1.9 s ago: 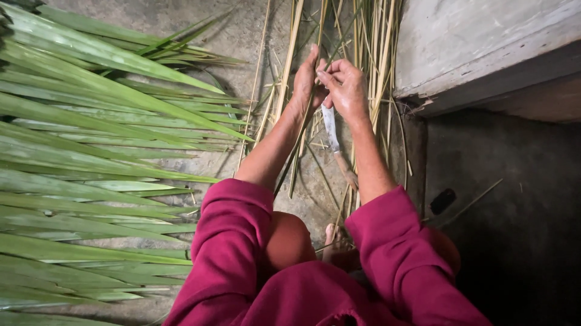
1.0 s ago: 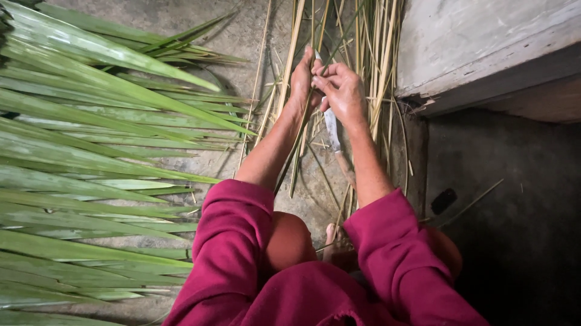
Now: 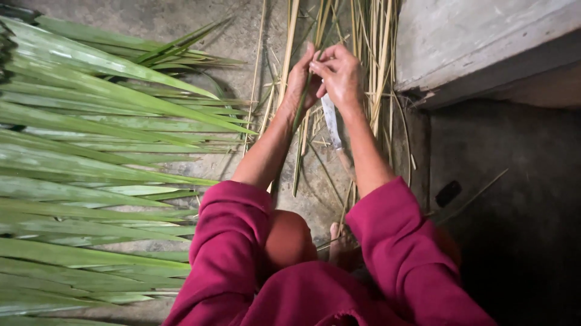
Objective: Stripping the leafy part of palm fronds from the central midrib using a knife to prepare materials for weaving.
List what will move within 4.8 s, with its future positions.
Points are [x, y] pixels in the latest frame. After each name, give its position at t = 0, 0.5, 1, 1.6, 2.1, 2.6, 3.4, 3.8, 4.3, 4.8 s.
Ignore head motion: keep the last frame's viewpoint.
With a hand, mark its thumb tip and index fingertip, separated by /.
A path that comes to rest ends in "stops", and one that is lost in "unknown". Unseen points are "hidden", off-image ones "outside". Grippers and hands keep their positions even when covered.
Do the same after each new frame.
left hand: [308, 44]/[318, 64] [308, 54]/[323, 64] [305, 54]/[313, 63] [300, 51]/[304, 66] [306, 45]/[315, 62] [306, 54]/[319, 59] [305, 55]/[315, 59] [303, 55]/[313, 61] [306, 46]/[316, 59] [308, 55]/[319, 60]
right hand: [319, 69]/[325, 67] [315, 71]/[323, 71] [313, 79]/[320, 75] [313, 82]/[321, 79] [313, 69]/[318, 64] [310, 71]/[317, 65] [308, 80]/[316, 77] [309, 81]/[317, 76] [315, 66]/[321, 63] [314, 69]/[319, 70]

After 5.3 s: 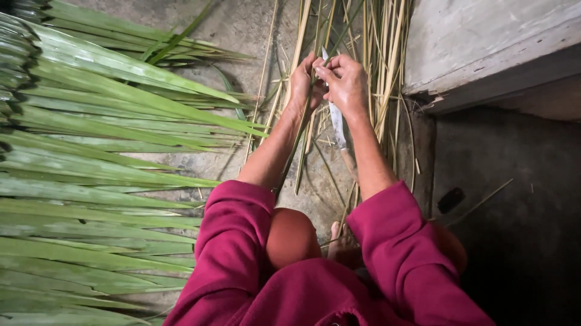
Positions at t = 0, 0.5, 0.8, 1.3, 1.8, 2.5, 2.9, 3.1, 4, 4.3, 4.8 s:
left hand: [311, 54]/[313, 65] [307, 54]/[311, 65] [307, 54]/[311, 65] [306, 52]/[310, 65] [316, 48]/[322, 64] [310, 57]/[311, 72] [312, 55]/[311, 67] [309, 55]/[310, 67] [308, 48]/[311, 61] [317, 49]/[332, 61] [313, 54]/[324, 59]
right hand: [318, 71]/[325, 70] [315, 74]/[322, 76] [319, 73]/[323, 71] [318, 79]/[326, 73] [320, 71]/[324, 68] [319, 74]/[324, 72] [316, 81]/[323, 77] [318, 80]/[325, 77] [311, 89]/[320, 83] [321, 67]/[325, 64] [322, 66]/[330, 61]

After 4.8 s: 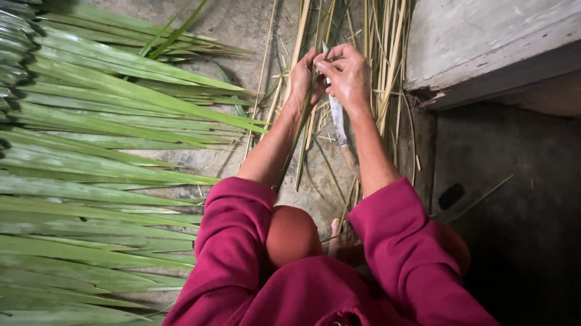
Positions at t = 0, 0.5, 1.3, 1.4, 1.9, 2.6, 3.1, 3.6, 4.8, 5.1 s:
left hand: [311, 51]/[322, 55] [310, 46]/[317, 54] [323, 43]/[330, 53] [322, 45]/[336, 50] [319, 44]/[322, 58] [315, 47]/[329, 49] [312, 43]/[316, 52] [314, 44]/[327, 47] [312, 41]/[319, 48] [312, 38]/[318, 49]

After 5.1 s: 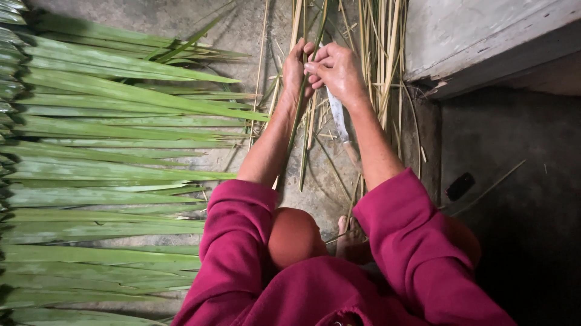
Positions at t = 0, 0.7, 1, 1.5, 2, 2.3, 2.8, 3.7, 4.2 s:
thin green palm strip: [303, 83] [308, 74] [316, 72] [320, 69] [320, 68] [319, 69] [320, 69] [319, 75] [315, 76]
left hand: [301, 40]/[307, 50] [312, 32]/[314, 47] [313, 28]/[324, 34] [320, 24]/[329, 28] [319, 26]/[323, 35] [317, 28]/[320, 37] [315, 25]/[321, 35] [314, 40]/[324, 42] [313, 40]/[318, 46]
right hand: [309, 67]/[314, 64] [316, 48]/[320, 47] [322, 45]/[325, 46] [330, 38]/[335, 37] [332, 44]/[337, 42] [326, 54]/[332, 47] [327, 60]/[332, 53] [324, 54]/[328, 54] [322, 60]/[327, 59]

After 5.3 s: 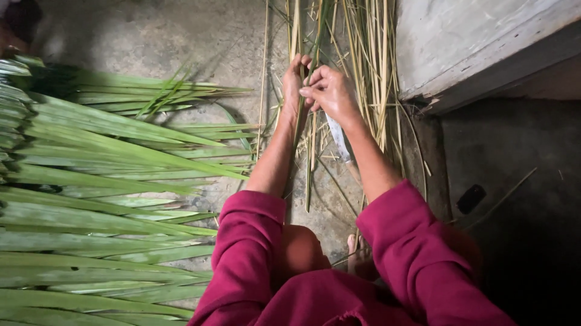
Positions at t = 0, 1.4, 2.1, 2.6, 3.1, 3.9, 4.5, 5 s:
thin green palm strip: [301, 96] [297, 98] [296, 99] [302, 96] [301, 96] [300, 99] [308, 94] [316, 90]
left hand: [296, 55]/[303, 63] [294, 63]/[301, 69] [292, 63]/[295, 71] [299, 56]/[311, 61] [297, 65]/[302, 73] [294, 64]/[300, 68] [310, 47]/[321, 55] [314, 49]/[321, 60]
right hand: [303, 93]/[310, 87] [303, 85]/[310, 80] [300, 92]/[307, 85] [309, 70]/[313, 65] [306, 77]/[314, 74] [303, 91]/[309, 85] [313, 74]/[318, 72] [324, 69]/[328, 69]

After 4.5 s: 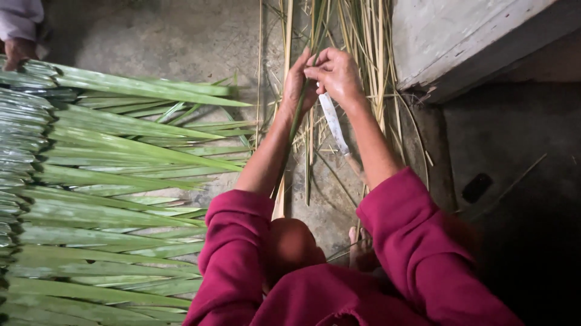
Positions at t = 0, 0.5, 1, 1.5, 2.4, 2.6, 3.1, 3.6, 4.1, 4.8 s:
thin green palm strip: [304, 91] [313, 86] [317, 89] [312, 91] [312, 89] [312, 89] [307, 93] [307, 88] [308, 87] [304, 90]
left hand: [305, 43]/[316, 51] [309, 45]/[317, 56] [312, 52]/[317, 63] [306, 52]/[310, 60] [307, 60]/[311, 67] [308, 58]/[313, 67] [299, 57]/[306, 65] [311, 52]/[322, 67] [307, 57]/[312, 60] [300, 55]/[303, 64]
right hand: [308, 70]/[313, 68] [319, 65]/[323, 64] [326, 70]/[330, 66] [325, 71]/[327, 68] [323, 73]/[329, 71] [324, 71]/[326, 70] [319, 75]/[323, 75] [319, 63]/[323, 59] [321, 67]/[326, 66] [317, 70]/[320, 69]

